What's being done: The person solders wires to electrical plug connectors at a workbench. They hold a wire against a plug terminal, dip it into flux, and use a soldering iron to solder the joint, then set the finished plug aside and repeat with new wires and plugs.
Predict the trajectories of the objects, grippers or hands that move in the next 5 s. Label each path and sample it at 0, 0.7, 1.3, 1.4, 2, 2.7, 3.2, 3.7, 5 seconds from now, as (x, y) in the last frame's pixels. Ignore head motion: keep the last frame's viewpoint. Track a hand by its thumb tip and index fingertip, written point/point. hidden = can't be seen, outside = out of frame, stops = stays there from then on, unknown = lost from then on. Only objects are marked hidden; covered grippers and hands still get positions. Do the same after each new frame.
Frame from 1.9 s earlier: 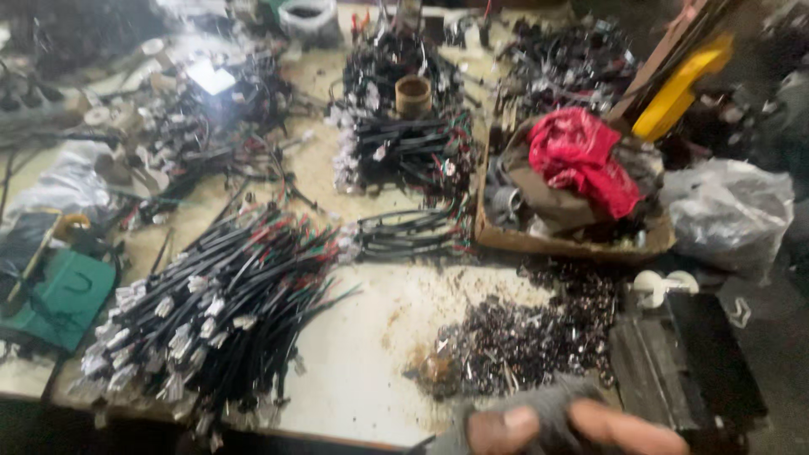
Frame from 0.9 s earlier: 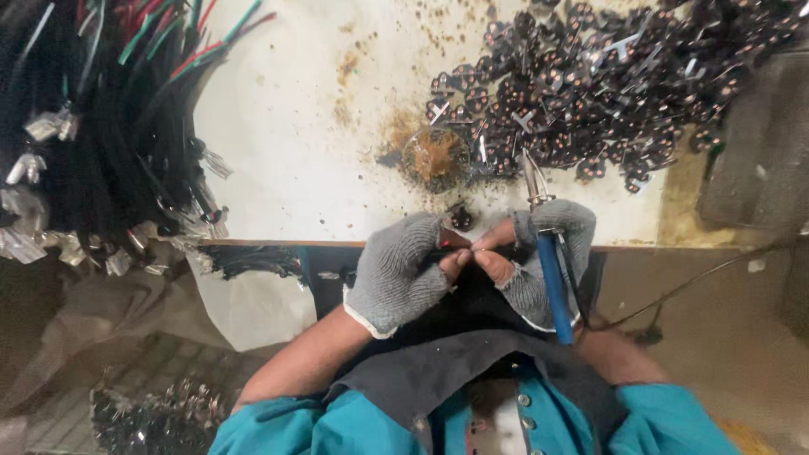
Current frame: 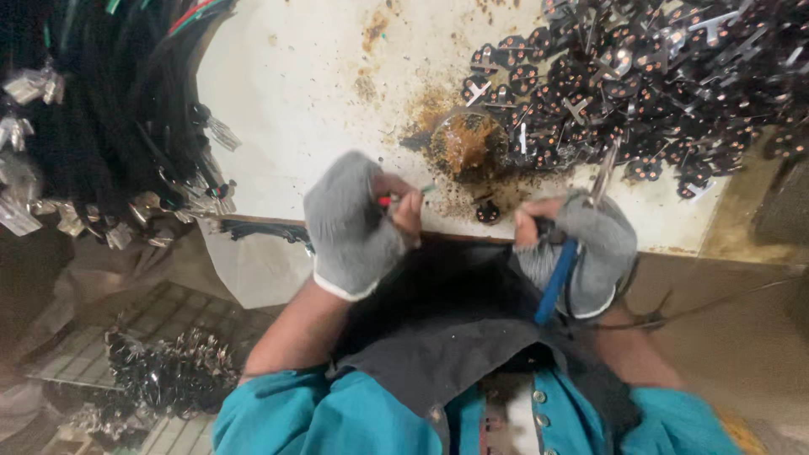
blue-handled soldering iron: (575, 240) (546, 237) (565, 281) (548, 286) (525, 284) (529, 281) (520, 281) (528, 283) (560, 284)
black cable with red and green wires: (389, 200) (410, 174) (461, 237) (461, 237) (466, 235) stops
left hand: (413, 196)/(402, 203) (430, 170)/(414, 171) (458, 248)/(453, 226) (458, 250)/(454, 226) (461, 249)/(454, 227) (463, 243)/(459, 222) (463, 243)/(460, 221) (463, 248)/(456, 221) (463, 241)/(459, 221)
right hand: (513, 225)/(527, 217) (493, 231)/(512, 233) (526, 315)/(534, 252) (513, 311)/(523, 252) (502, 279)/(513, 280) (511, 270)/(524, 275) (502, 277)/(521, 300) (508, 286)/(524, 294) (525, 290)/(526, 259)

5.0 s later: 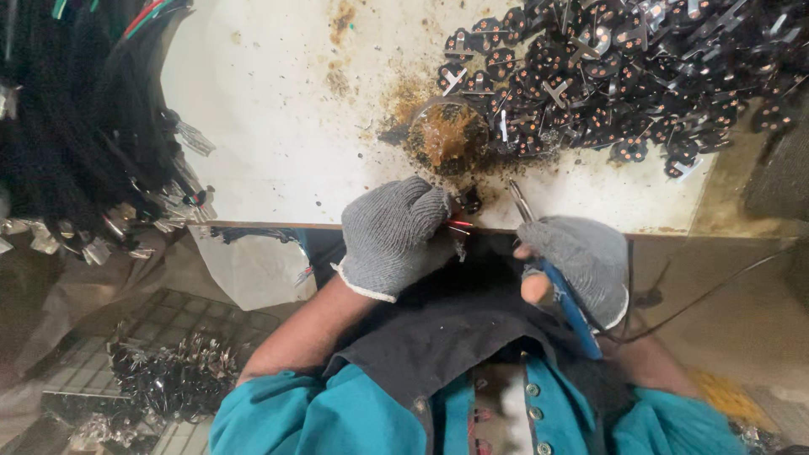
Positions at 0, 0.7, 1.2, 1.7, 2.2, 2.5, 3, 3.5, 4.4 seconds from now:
blue-handled soldering iron: (552, 270) (532, 283) (553, 278) (532, 222) (537, 236) (547, 240) (552, 259) (563, 226) (561, 247)
black cable with red and green wires: (455, 224) (455, 224) (455, 224) (456, 223) (452, 235) (459, 237) (447, 254) (386, 142) (428, 252)
small black plug connector: (468, 201) (468, 201) (468, 201) (464, 203) (469, 203) (461, 189) (433, 203) (373, 72) (471, 214)
left hand: (452, 233)/(447, 213) (452, 242)/(447, 213) (454, 233)/(447, 215) (449, 229)/(443, 213) (461, 252)/(445, 229) (460, 250)/(453, 242) (443, 247)/(427, 251) (402, 151)/(388, 145) (450, 281)/(435, 271)
right hand: (517, 279)/(518, 247) (502, 274)/(499, 261) (511, 275)/(516, 255) (482, 215)/(479, 204) (468, 229)/(470, 222) (477, 242)/(482, 235) (484, 254)/(489, 245) (498, 210)/(501, 200) (478, 247)/(492, 208)

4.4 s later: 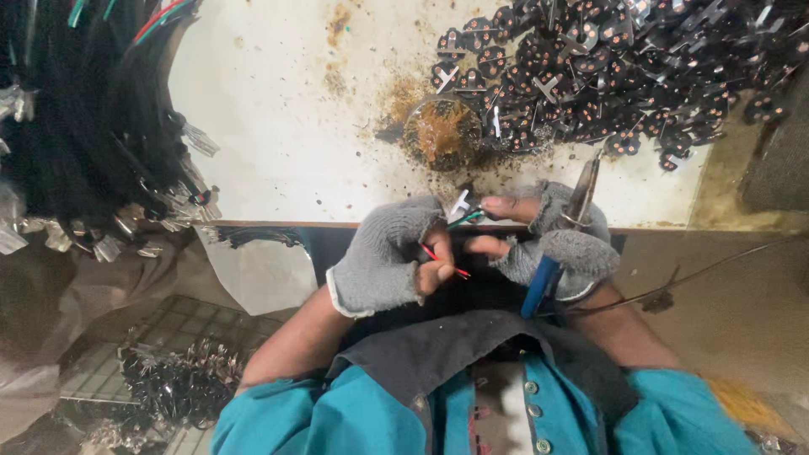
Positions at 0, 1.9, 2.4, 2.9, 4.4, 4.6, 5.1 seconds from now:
blue-handled soldering iron: (560, 240) (557, 219) (556, 222) (553, 221) stops
black cable with red and green wires: (427, 246) (424, 223) (424, 223) stops
right hand: (478, 242)/(491, 203) (498, 224)/(499, 199) (487, 218)/(495, 199) (481, 213)/(493, 194) (475, 209)/(507, 202) (477, 209)/(507, 199) (473, 215)/(508, 199)

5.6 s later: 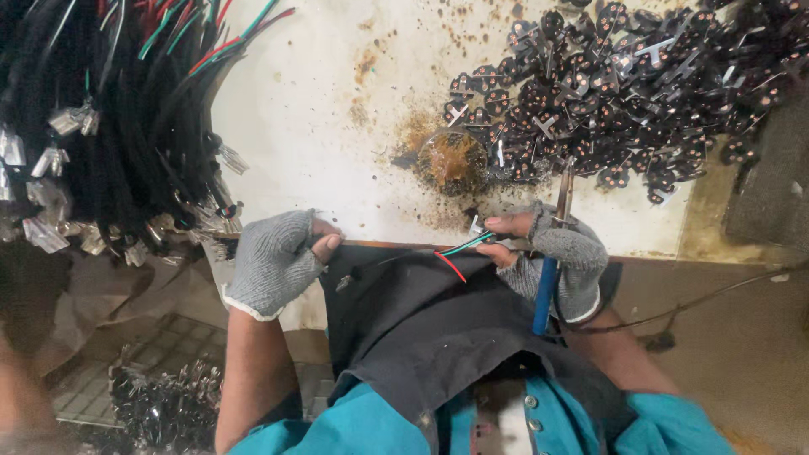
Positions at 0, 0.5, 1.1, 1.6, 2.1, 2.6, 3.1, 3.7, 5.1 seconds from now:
blue-handled soldering iron: (552, 250) (555, 249) (556, 245) (555, 243) (562, 255) (549, 257) (507, 260) (525, 263) (516, 253)
black cable with red and green wires: (435, 253) (436, 251) (434, 247) (433, 247) (450, 274) (444, 272) (449, 262) (444, 249) (450, 241)
small black plug connector: (482, 230) (483, 228) (484, 225) (484, 225) (484, 243) (477, 243) (467, 248) (467, 238) (466, 233)
left hand: (339, 239)/(330, 235) (338, 235)/(331, 233) (337, 230)/(328, 228) (336, 229)/(328, 222) (455, 278)/(458, 253) (451, 292)/(449, 278) (445, 272)/(433, 265) (444, 261)/(434, 249) (450, 254)/(444, 241)
right hand: (483, 241)/(507, 234) (488, 237)/(501, 228) (487, 237)/(519, 225) (485, 238)/(516, 224) (496, 259)/(502, 235) (483, 253)/(489, 235) (484, 258)/(468, 249) (470, 264)/(491, 258) (477, 253)/(481, 238)

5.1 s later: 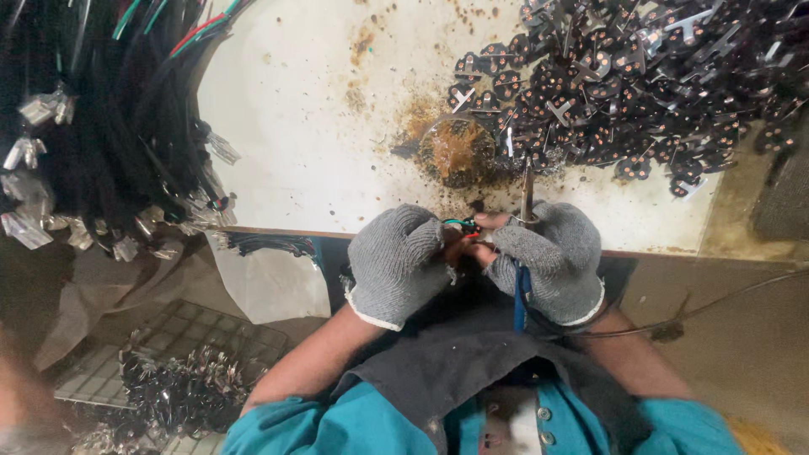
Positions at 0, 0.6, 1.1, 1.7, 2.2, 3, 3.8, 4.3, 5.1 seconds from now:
blue-handled soldering iron: (523, 249) (524, 253) (544, 303) (530, 299) (529, 299) (532, 301) (531, 301) (566, 284) (541, 257)
left hand: (453, 249)/(447, 236) (455, 240)/(444, 236) (462, 245)/(447, 236) (466, 244)/(451, 234) (466, 242)/(450, 233) (468, 245)/(450, 233) (467, 240)/(455, 232) (468, 240)/(450, 235) (461, 247)/(453, 232)
right hand: (482, 248)/(486, 233) (477, 257)/(495, 249) (508, 300)/(513, 281) (496, 289)/(516, 309) (501, 301)/(521, 310) (510, 299)/(504, 285) (507, 286)/(522, 313) (532, 292)/(535, 268) (493, 246)/(490, 233)

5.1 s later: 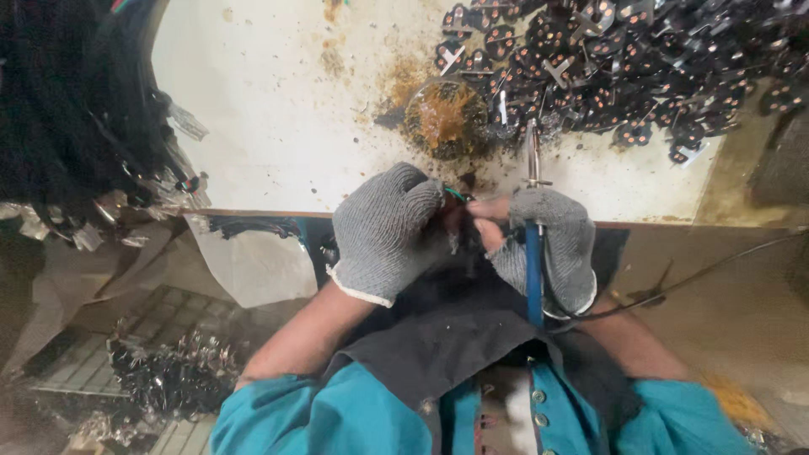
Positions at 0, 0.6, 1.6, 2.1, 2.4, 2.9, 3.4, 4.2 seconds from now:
blue-handled soldering iron: (533, 227) (531, 226) (556, 219) (565, 228) (544, 224) (547, 227) (570, 226) (564, 229)
black cable with red and green wires: (451, 201) (450, 201) (453, 201) (448, 199) (448, 202) (437, 218) hidden hidden
left hand: (451, 219)/(442, 203) (450, 217)/(443, 203) (451, 215)/(442, 203) (454, 211)/(437, 203) (449, 218)/(435, 208) (439, 236)/(424, 208) (398, 186)/(334, 120) (137, 270)/(191, 281)
right hand: (484, 218)/(480, 204) (483, 219)/(481, 205) (492, 215)/(491, 205) (490, 228)/(501, 198) (464, 236)/(485, 193) (473, 229)/(486, 190) (487, 222)/(503, 188) (484, 228)/(496, 199)

